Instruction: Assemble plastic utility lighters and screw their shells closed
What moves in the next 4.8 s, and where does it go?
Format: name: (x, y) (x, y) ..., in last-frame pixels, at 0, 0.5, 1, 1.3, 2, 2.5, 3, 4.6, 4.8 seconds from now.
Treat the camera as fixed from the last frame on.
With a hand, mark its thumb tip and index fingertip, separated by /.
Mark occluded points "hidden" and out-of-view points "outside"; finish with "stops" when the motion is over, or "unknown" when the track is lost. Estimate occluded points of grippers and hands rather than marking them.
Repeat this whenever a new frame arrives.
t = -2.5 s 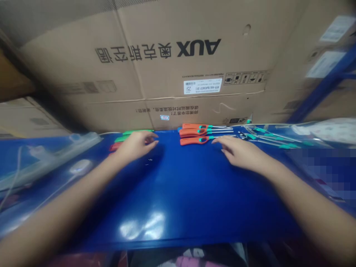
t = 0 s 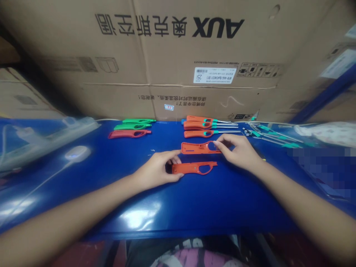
orange lighter shell half: (200, 148) (201, 170) (200, 176) (199, 173) (201, 165) (199, 165) (199, 165) (201, 167) (201, 167)
orange lighter shell half: (192, 168) (189, 162) (193, 160) (193, 158) (198, 152) stops
left hand: (182, 175)/(185, 158) (181, 167)/(184, 151) (185, 168)/(187, 157) (183, 170)/(190, 162) (191, 163)/(198, 157) (191, 172)/(198, 163) (191, 170)/(199, 162) unknown
right hand: (216, 142)/(218, 149) (211, 155)/(215, 160) (210, 170)/(215, 166) (209, 168)/(208, 166) (211, 161)/(210, 160) stops

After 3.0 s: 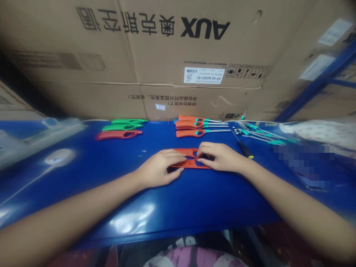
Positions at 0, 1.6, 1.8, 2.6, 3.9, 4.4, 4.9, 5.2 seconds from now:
metal nozzle tube with wires: hidden hidden (259, 122) (212, 138) (209, 158) (209, 164) stops

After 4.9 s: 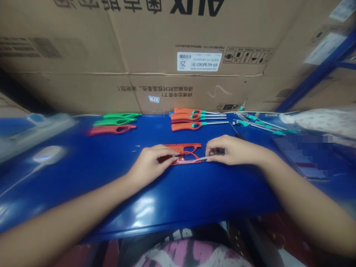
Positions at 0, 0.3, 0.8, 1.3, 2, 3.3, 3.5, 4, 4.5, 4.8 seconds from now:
orange lighter shell half: (179, 159) (179, 159) (179, 160) (179, 160) (180, 161) (177, 166) stops
left hand: (176, 157)/(180, 156) (177, 159)/(182, 157) (177, 161)/(182, 158) (177, 160)/(182, 158) (179, 160)/(184, 158) (178, 163)/(185, 161) (180, 163)/(185, 162) (180, 168)/(186, 168) (176, 173)/(182, 168) (176, 172)/(184, 168)
right hand: (209, 160)/(210, 160) (207, 162)/(213, 160) (207, 164)/(212, 159) (204, 160)/(208, 159) (206, 160)/(213, 163) (199, 171)/(199, 169) (197, 171)/(199, 170) (195, 170)/(199, 167) (194, 171)/(199, 168) (193, 167)/(198, 168)

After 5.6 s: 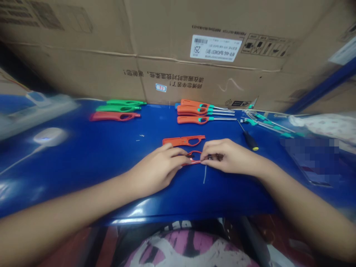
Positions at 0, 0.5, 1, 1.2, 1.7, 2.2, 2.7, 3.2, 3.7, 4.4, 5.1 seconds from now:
metal nozzle tube with wires: (209, 158) (208, 159) (208, 159) (208, 158) (209, 157) (210, 155) (211, 156) (218, 157) stops
left hand: (183, 165)/(194, 164) (184, 165)/(194, 164) (183, 165)/(192, 165) (183, 165)/(192, 164) (181, 165)/(189, 162) (181, 166)/(186, 161) (180, 166)/(185, 163) (181, 166)/(188, 162) (188, 177)/(199, 168) (188, 184)/(201, 177) (184, 161)/(195, 156)
right hand: (204, 162)/(202, 164) (204, 164)/(200, 163) (204, 166)/(202, 164) (205, 165)/(206, 162) (203, 164)/(203, 160) (197, 155)/(197, 159) (198, 155)/(195, 158) (234, 121)/(226, 115) (255, 120)/(253, 115) (254, 124)/(256, 119) (209, 142)/(203, 135)

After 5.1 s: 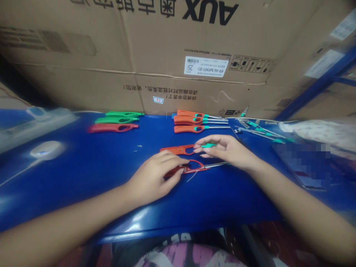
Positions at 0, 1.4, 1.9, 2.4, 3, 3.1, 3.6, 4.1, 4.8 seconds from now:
teal plastic trigger: (208, 146) (190, 163) (194, 161) (194, 164) (192, 168) (190, 168) stops
left hand: (182, 171)/(192, 165) (186, 167)/(184, 167) (184, 170)/(185, 164) (180, 166)/(186, 167) (179, 168)/(186, 168) (179, 169)/(186, 168) (178, 169)/(186, 169) (177, 169)/(186, 169) (181, 171)/(189, 171)
right hand: (204, 151)/(199, 144) (192, 167)/(192, 165) (202, 163)/(202, 165) (202, 165)/(203, 169) (199, 170)/(202, 173) (198, 171)/(202, 174) (197, 172)/(200, 176) (198, 172)/(200, 177) (198, 175)/(198, 177)

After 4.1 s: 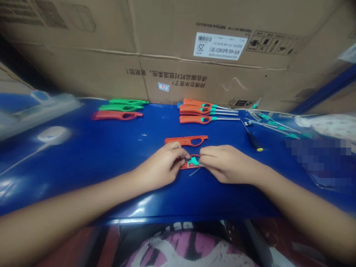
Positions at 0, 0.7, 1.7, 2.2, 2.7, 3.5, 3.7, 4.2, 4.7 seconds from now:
left hand: (182, 160)/(191, 160) (186, 162)/(195, 163) (188, 167)/(188, 167) (187, 172)/(192, 172) (187, 171)/(189, 171) (179, 166)/(184, 164) (180, 165)/(181, 164) (180, 164)/(184, 162) (185, 165)/(197, 161)
right hand: (204, 164)/(205, 169) (204, 167)/(204, 169) (205, 163)/(207, 162) (212, 164)/(209, 166) (212, 165)/(209, 168) (200, 162)/(201, 163) (200, 163)/(202, 163) (198, 160)/(202, 162) (202, 161)/(205, 162)

